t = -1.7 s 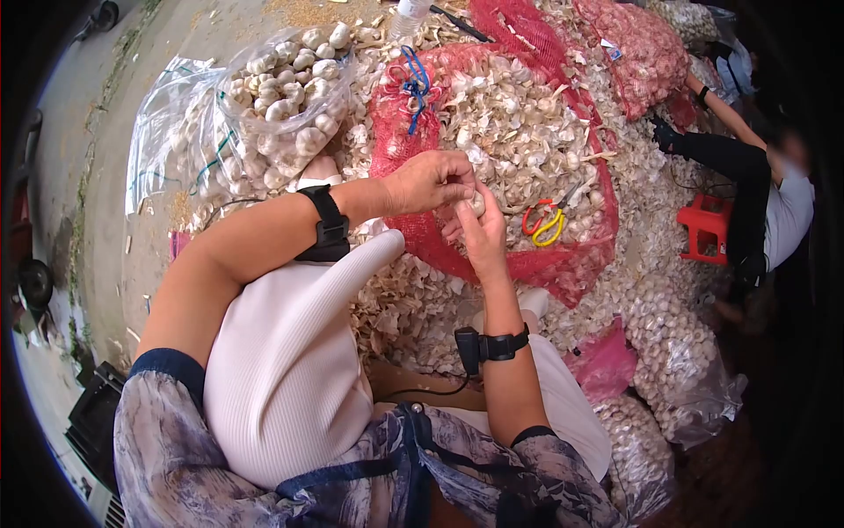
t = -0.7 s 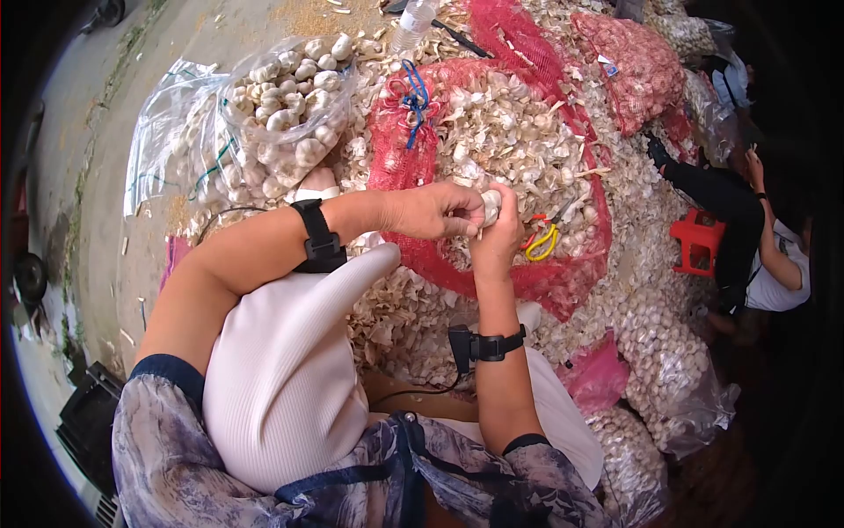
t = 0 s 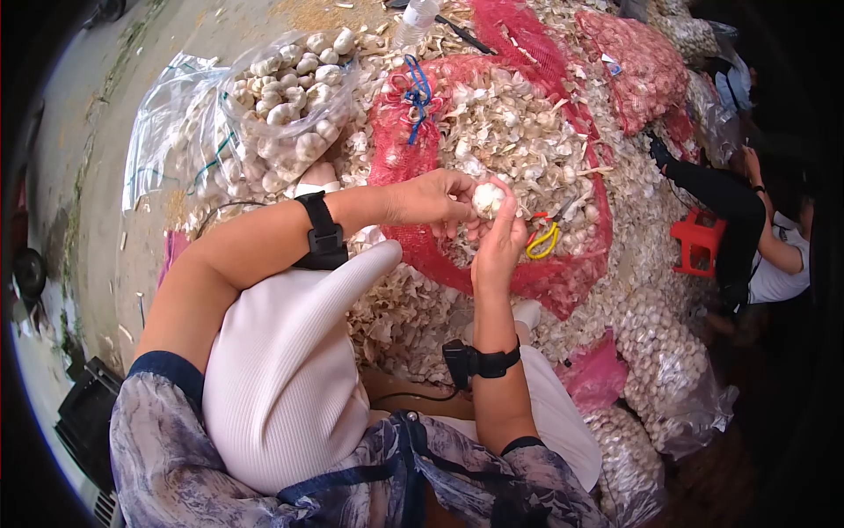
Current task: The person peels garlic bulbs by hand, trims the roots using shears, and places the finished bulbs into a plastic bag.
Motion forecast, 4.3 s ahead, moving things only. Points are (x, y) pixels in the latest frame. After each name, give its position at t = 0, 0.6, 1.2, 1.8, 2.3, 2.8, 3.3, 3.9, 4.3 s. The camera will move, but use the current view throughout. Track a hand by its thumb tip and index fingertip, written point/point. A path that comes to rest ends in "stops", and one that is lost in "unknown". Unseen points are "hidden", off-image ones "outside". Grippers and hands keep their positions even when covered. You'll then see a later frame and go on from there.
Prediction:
white garlic bulb: (488, 201) (475, 213) (480, 214) (483, 215) (481, 210) (457, 199) (451, 199) (451, 204) (451, 196)
left hand: (488, 211)/(476, 214) (486, 193)/(471, 201) (486, 195)/(472, 205) (481, 189)/(463, 210) (456, 217)/(444, 213) (473, 175)/(471, 207) (467, 181)/(468, 195) (469, 171)/(463, 213) (469, 162)/(467, 199)
right hand: (515, 199)/(490, 181) (484, 207)/(479, 189) (499, 209)/(486, 188) (508, 213)/(499, 198) (500, 210)/(491, 202) (454, 221)/(446, 233) (470, 257)/(483, 240) (465, 192)/(465, 200) (479, 197)/(463, 203)

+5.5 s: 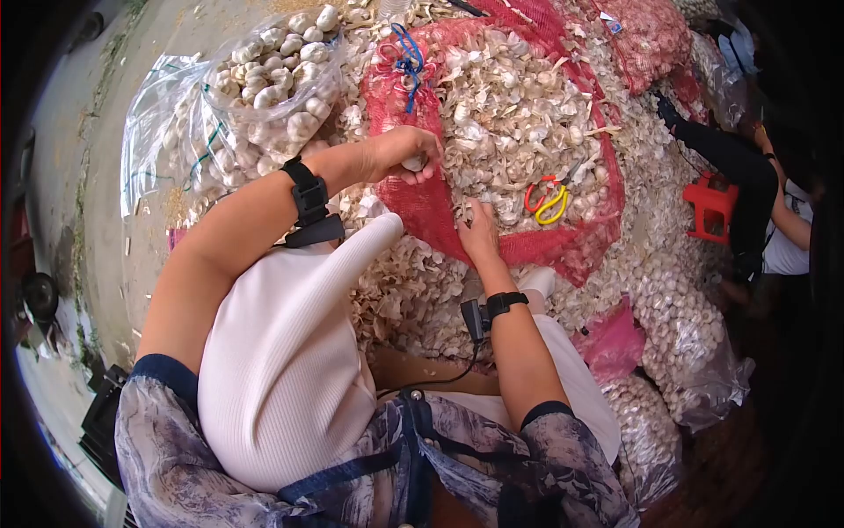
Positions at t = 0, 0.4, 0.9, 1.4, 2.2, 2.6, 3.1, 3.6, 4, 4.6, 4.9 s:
white garlic bulb: (414, 161) (421, 172) (429, 185) (430, 183) (425, 178) (423, 175) (421, 164) (405, 161) (404, 179) (408, 183) (399, 182)
small garlic clove: hidden (457, 169) (462, 163) (469, 165) (463, 162) (446, 152) (445, 144) (430, 150) hidden hidden hidden
red and yellow handled shears: (550, 198) (550, 198) (550, 198) (550, 198) (550, 198) (553, 191) (550, 205) (456, 201) (448, 213) stops
garlic bulb with long stem: hidden hidden hidden hidden hidden hidden hidden hidden hidden (507, 185) (489, 166)
left hand: (436, 157)/(439, 161) (463, 181)/(452, 178) (464, 176)/(464, 164) (467, 172)/(471, 163) (469, 178)/(480, 166) (459, 161)/(465, 158) (452, 147)/(463, 143) (436, 133)/(439, 141) (445, 158)/(447, 160) (455, 168)/(454, 168) (442, 174)/(446, 174)
right hand: (464, 220)/(473, 203) (475, 168)/(469, 168) (477, 167)/(470, 168) (510, 165)/(488, 175) (472, 159)/(478, 176) (541, 190)/(550, 190) (546, 202)/(564, 199) (446, 206)/(466, 186) (504, 221)/(508, 201) (529, 178)/(513, 167) (500, 174)/(499, 146)

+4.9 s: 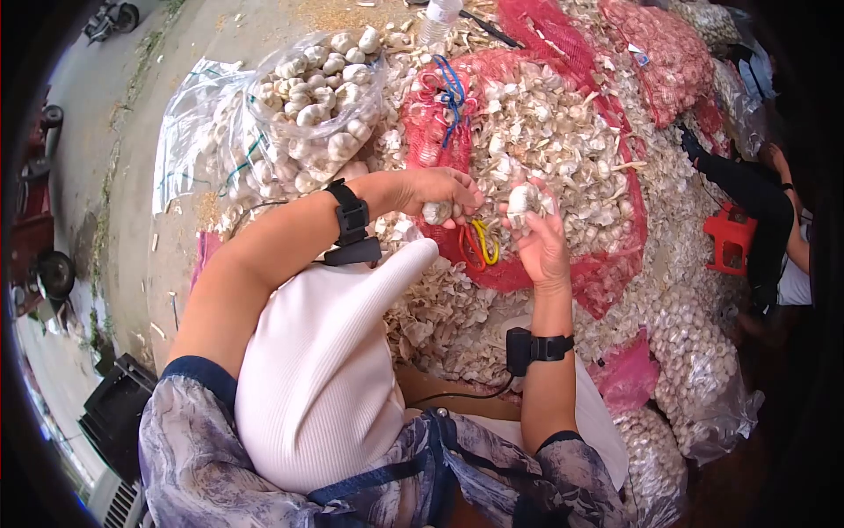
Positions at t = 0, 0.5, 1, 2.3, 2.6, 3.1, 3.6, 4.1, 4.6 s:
garlic bulb with long stem: (524, 201) (514, 212) (666, 316) (694, 428) (682, 445) (735, 451) (733, 439) (717, 451) (724, 436)
left hand: (478, 205)/(481, 205) (339, 84)/(335, 75) (650, 420)/(726, 257) (704, 440)/(699, 391) (735, 402)/(681, 391) (744, 382)/(674, 360) (725, 452)/(712, 426) (721, 320)/(702, 327) (719, 467)/(727, 399)
right hand: (533, 209)/(533, 181) (526, 211)/(518, 195) (716, 297)/(674, 260) (722, 440)/(698, 437) (691, 487)/(689, 458) (740, 472)/(737, 447) (739, 459)/(728, 442) (714, 466)/(713, 454) (693, 451)/(712, 454)

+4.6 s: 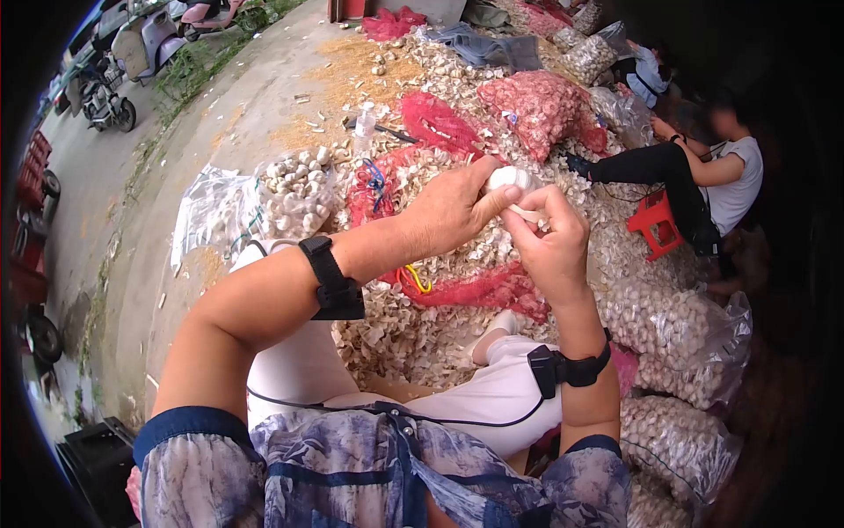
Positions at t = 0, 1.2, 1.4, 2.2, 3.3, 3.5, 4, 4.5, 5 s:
garlic bulb with long stem: (509, 186) (495, 186) (499, 184) (491, 208) (522, 219) (536, 204) (522, 217) (523, 214) (529, 210)
left hand: (517, 194)/(499, 179) (472, 145)/(471, 162) (497, 149)/(504, 178) (487, 164)/(496, 206) (513, 234)/(519, 223) (510, 261)/(508, 250) (509, 229)/(505, 214) (510, 210)/(498, 196) (521, 227)/(508, 204)
right hand: (505, 212)/(527, 208) (532, 190)/(520, 200) (540, 184)/(526, 188) (471, 229)/(483, 182) (545, 186)/(499, 205) (562, 181)/(517, 186) (540, 184)/(506, 204) (542, 183)/(508, 195) (548, 182)/(514, 186)

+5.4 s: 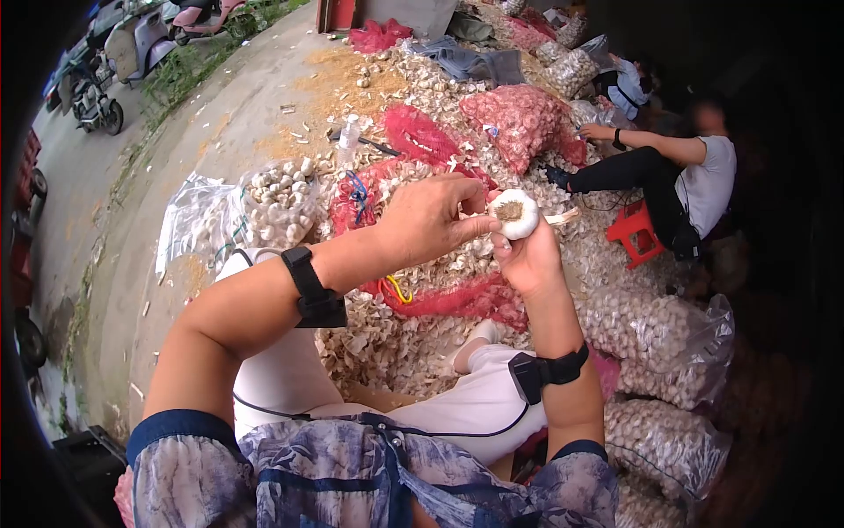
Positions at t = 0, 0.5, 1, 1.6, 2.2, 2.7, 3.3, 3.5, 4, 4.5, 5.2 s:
garlic bulb with long stem: (513, 214) (485, 206) (472, 211) (465, 198) (469, 192) (479, 208) (474, 213) (480, 219) (493, 210) (495, 211) (481, 206)
left hand: (491, 225)/(466, 210) (496, 229)/(492, 180) (474, 178)/(493, 208) (458, 156)/(485, 193) (451, 150)/(481, 187) (474, 173)/(494, 196) (473, 172)/(487, 191) (481, 190)/(484, 196) (487, 201)/(491, 181) (481, 207)/(474, 203) (490, 217)/(491, 189)
right hand: (534, 195)/(498, 191) (501, 199)/(477, 203) (491, 214)/(494, 212) (479, 224)/(486, 217) (476, 218)/(475, 224) (494, 217)/(478, 228) (494, 209)/(481, 210) (496, 213)/(484, 195) (512, 206)/(496, 185) (501, 212)/(502, 186) (503, 206)/(506, 190)

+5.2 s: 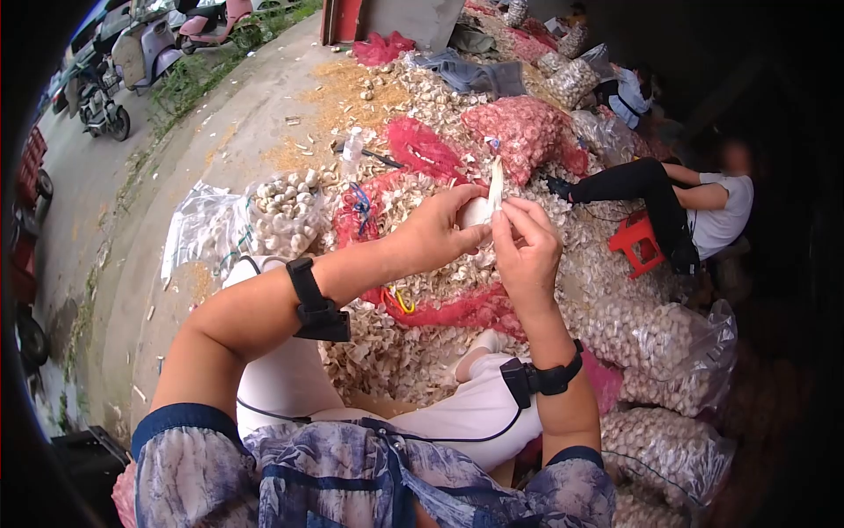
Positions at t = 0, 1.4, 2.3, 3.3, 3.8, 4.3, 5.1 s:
garlic bulb with long stem: (477, 215) (469, 227) (478, 226) (499, 237) (517, 210) (496, 215) (503, 238)
left hand: (486, 226)/(487, 199) (471, 247)/(482, 216) (481, 219)/(478, 207) (492, 245)/(488, 234) (488, 231)/(479, 209) (479, 230)/(487, 211) (488, 257)/(502, 221)
right hand: (498, 215)/(501, 200) (505, 225)/(507, 221) (496, 228)/(488, 203) (517, 222)/(492, 210) (542, 210)/(522, 191) (517, 217)/(508, 191) (530, 208)/(500, 215)

